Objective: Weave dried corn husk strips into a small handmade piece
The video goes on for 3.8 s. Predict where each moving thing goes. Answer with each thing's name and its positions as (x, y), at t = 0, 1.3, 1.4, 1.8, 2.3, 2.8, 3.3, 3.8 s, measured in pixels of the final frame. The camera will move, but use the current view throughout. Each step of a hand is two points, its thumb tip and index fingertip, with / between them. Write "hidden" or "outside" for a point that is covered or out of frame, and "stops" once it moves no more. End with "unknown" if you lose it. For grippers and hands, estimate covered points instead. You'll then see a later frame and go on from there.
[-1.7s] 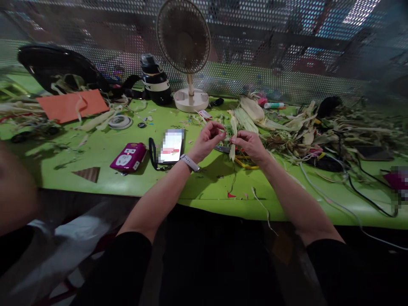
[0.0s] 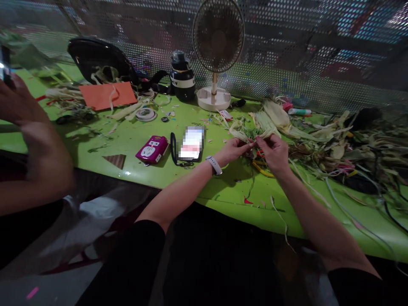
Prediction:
small woven corn husk piece: (252, 140) (253, 149) (256, 153) (257, 149) (254, 154) (251, 143) (252, 142) (252, 146)
left hand: (257, 144)/(256, 146) (261, 153)/(253, 159) (264, 162)/(255, 164) (262, 152)/(255, 155) (260, 159)/(251, 160) (256, 144)/(252, 148) (257, 146)/(252, 148) (258, 150)/(253, 151)
right hand: (257, 138)/(259, 142) (258, 137)/(257, 142) (258, 138)/(251, 145) (263, 136)/(265, 140) (257, 137)/(260, 142) (258, 134)/(263, 141) (261, 132)/(264, 135) (259, 132)/(264, 137)

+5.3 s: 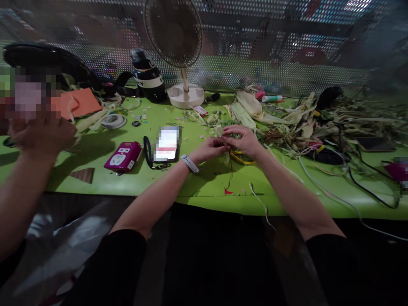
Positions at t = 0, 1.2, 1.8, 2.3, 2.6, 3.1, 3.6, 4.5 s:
small woven corn husk piece: (227, 147) (226, 137) (218, 133) (217, 134) (220, 131) (226, 124) (223, 129) (214, 126)
left hand: (233, 149)/(229, 151) (232, 140)/(230, 143) (220, 128)/(219, 129) (222, 130)/(219, 130) (222, 130)/(221, 126) (216, 138)/(221, 121) (224, 128)/(223, 135) (219, 124)/(217, 124)
right hand: (221, 138)/(223, 138) (227, 125)/(232, 133) (218, 143)/(227, 148) (213, 148)/(219, 153) (215, 142)/(221, 146) (231, 125)/(233, 130) (225, 136)/(230, 140) (209, 150)/(212, 145)

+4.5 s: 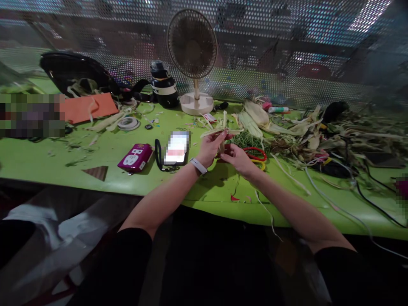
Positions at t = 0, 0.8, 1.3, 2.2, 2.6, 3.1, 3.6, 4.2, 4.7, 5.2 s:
small woven corn husk piece: (224, 133) (223, 135) (228, 137) (222, 135) (227, 138) (228, 139) (228, 138) (231, 139) stops
right hand: (218, 155)/(221, 151) (225, 153)/(228, 149) (237, 144)/(235, 140) (228, 147)/(224, 148) (233, 141)/(231, 143) (232, 141)/(234, 145) (232, 140)/(237, 146) (234, 139)/(239, 144) stops

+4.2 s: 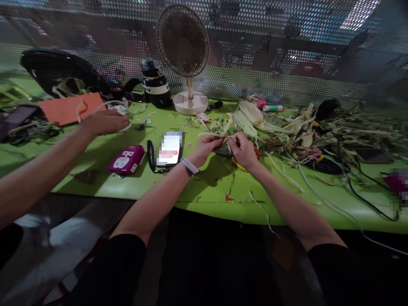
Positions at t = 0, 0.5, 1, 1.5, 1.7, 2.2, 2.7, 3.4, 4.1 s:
left hand: (226, 142)/(225, 140) (225, 141)/(226, 141) (229, 143)/(226, 139) (220, 136)/(220, 135) (221, 138)/(217, 136) (227, 143)/(227, 138) (222, 140)/(225, 136) (221, 141)/(223, 138) (225, 138)/(222, 137)
right hand: (228, 138)/(233, 144) (228, 138)/(232, 142) (228, 136)/(232, 141) (224, 142)/(224, 145) (224, 144)/(223, 145) (228, 140)/(228, 140) (229, 138)/(229, 140) (230, 137)/(231, 135) (237, 131)/(236, 133)

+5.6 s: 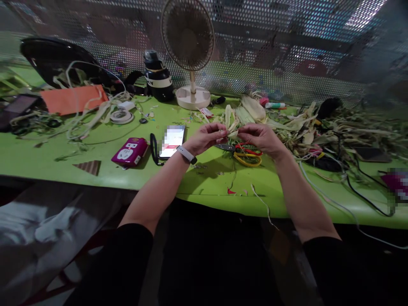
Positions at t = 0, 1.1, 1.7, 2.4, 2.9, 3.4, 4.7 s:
small woven corn husk piece: (231, 128) (230, 135) (232, 131) (230, 130) (229, 132) (231, 135) (233, 145)
left hand: (228, 134)/(225, 132) (230, 140)/(229, 131) (234, 131)/(229, 134) (229, 131)/(224, 132) (232, 133)/(222, 131) (235, 140)/(226, 135) (235, 150)/(233, 150)

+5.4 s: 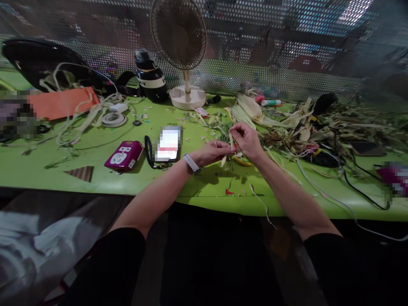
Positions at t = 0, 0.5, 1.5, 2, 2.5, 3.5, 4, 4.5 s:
small woven corn husk piece: (231, 147) (226, 135) (224, 128) (219, 128) (226, 135) (230, 145) (227, 135) (231, 137)
left hand: (239, 150)/(230, 156) (232, 131)/(224, 141) (227, 131)/(226, 130) (228, 132)/(225, 131) (234, 140)/(233, 139) (240, 152)/(224, 159) (232, 136)/(227, 145) (231, 136)/(229, 140)
right hand: (228, 130)/(231, 132) (231, 129)/(239, 141) (219, 141)/(223, 147) (230, 133)/(233, 141) (229, 129)/(226, 132) (224, 133)/(225, 136) (229, 129)/(238, 142) (240, 120)/(243, 135)

